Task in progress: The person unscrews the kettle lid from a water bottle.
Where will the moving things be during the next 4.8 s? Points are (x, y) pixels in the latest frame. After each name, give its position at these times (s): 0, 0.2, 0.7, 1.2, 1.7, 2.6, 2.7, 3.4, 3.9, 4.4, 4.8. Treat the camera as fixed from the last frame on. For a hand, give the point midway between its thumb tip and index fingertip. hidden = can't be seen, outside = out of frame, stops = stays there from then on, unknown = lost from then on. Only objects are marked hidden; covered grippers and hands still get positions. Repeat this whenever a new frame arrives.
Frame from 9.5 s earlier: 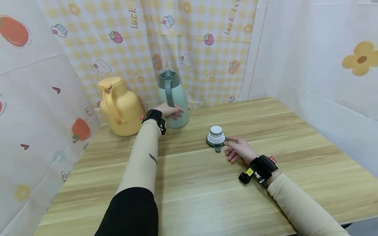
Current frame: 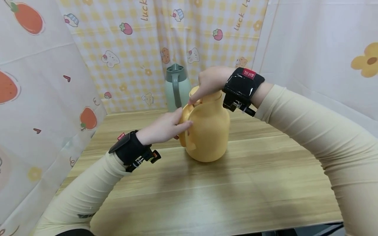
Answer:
right hand: (196, 96) (199, 100) (196, 100) (196, 97) (200, 97) (206, 97) (206, 97) (200, 94) (206, 98) (201, 94) (202, 94)

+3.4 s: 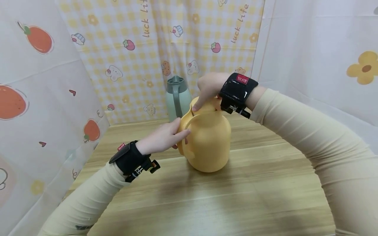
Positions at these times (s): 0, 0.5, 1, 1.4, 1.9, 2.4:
left hand: (186, 131) (186, 130) (185, 130) (186, 131) (187, 133) (190, 91)
right hand: (198, 104) (205, 107) (200, 104) (200, 104) (197, 100) (200, 129)

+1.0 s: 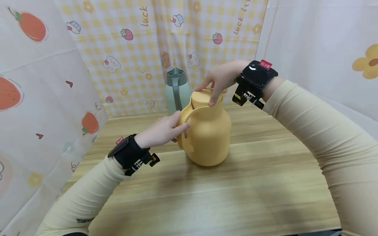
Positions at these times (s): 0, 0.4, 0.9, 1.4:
left hand: (185, 125) (186, 125) (187, 127) (191, 83)
right hand: (200, 98) (201, 98) (197, 93) (200, 124)

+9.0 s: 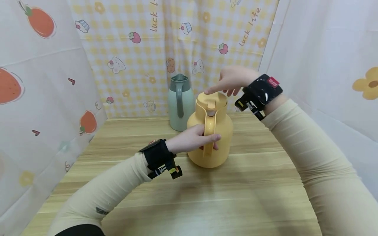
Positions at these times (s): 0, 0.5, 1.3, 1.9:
right hand: (214, 93) (206, 98) (204, 99) (202, 95)

